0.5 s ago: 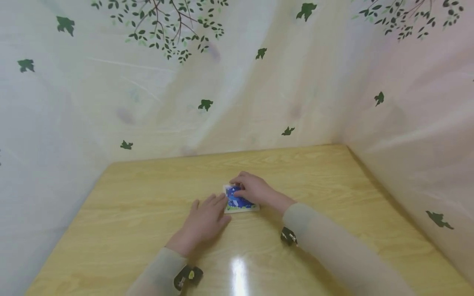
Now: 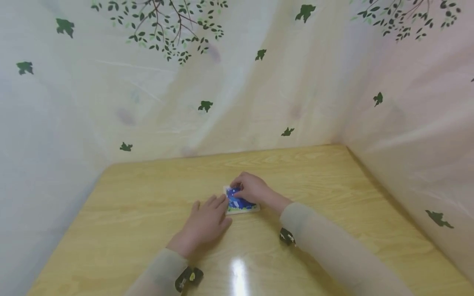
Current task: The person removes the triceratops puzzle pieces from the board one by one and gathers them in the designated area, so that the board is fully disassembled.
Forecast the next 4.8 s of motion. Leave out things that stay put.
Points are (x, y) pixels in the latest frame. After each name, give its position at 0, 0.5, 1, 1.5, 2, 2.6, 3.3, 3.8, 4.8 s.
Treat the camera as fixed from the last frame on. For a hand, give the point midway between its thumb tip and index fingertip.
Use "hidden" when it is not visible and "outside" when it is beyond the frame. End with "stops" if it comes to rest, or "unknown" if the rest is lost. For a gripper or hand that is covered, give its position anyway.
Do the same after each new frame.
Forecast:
blue and white corner puzzle piece: (232, 192) (231, 192) (231, 192) (232, 192) (231, 191) (230, 191) (230, 190) (230, 190) (250, 182)
right hand: (233, 192) (233, 192) (234, 193) (234, 193) (234, 191) (233, 190) (232, 189) (233, 187) (254, 178)

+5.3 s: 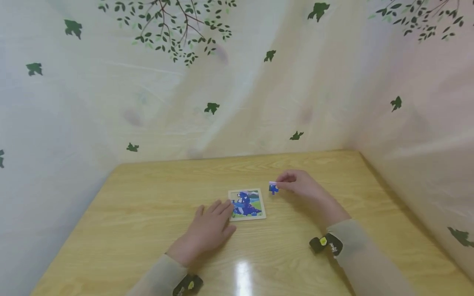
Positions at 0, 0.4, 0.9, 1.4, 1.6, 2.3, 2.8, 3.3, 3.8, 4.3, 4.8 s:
right hand: (277, 183) (283, 184) (283, 186) (282, 187) (282, 187) (282, 187) (282, 183) (265, 177) (246, 187) (246, 192) (246, 194)

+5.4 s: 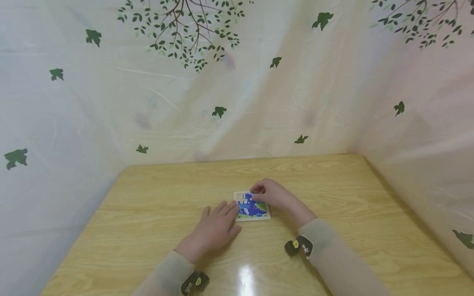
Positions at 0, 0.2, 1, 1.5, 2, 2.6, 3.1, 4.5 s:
dark blue edge puzzle piece: (249, 197) (249, 196) (249, 196) (249, 196) (250, 196) (249, 194) (260, 182) (296, 191)
right hand: (252, 195) (252, 195) (253, 192) (253, 192) (253, 192) (253, 189) (265, 178) (300, 187)

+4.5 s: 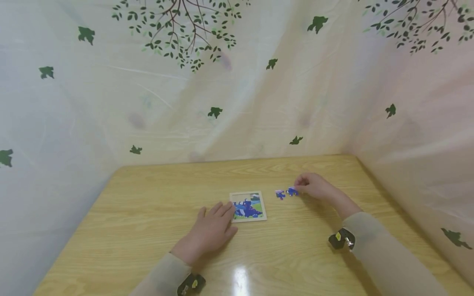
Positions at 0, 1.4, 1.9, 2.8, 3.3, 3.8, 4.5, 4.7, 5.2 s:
right hand: (296, 188) (293, 190) (293, 190) (294, 184) (272, 183) (255, 194) (253, 199) stops

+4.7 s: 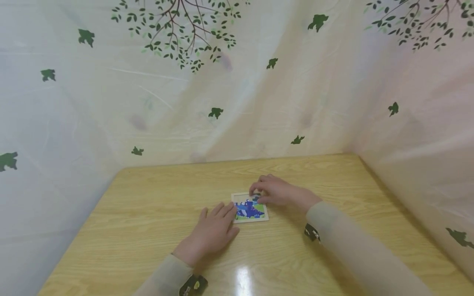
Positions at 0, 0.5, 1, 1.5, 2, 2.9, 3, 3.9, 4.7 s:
green and light blue corner puzzle piece: (257, 197) (256, 197) (256, 197) (257, 198) (256, 197) (254, 195) (254, 195) (279, 185) (303, 188)
right hand: (254, 199) (253, 200) (253, 200) (253, 200) (254, 198) (252, 196) (252, 194) (280, 182) (304, 185)

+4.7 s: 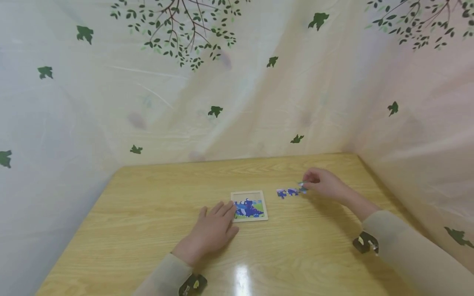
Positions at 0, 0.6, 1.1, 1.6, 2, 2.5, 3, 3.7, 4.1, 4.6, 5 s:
right hand: (303, 184) (306, 188) (306, 188) (305, 189) (305, 190) (305, 190) (297, 181) (249, 193) (241, 200) (241, 203) (241, 205)

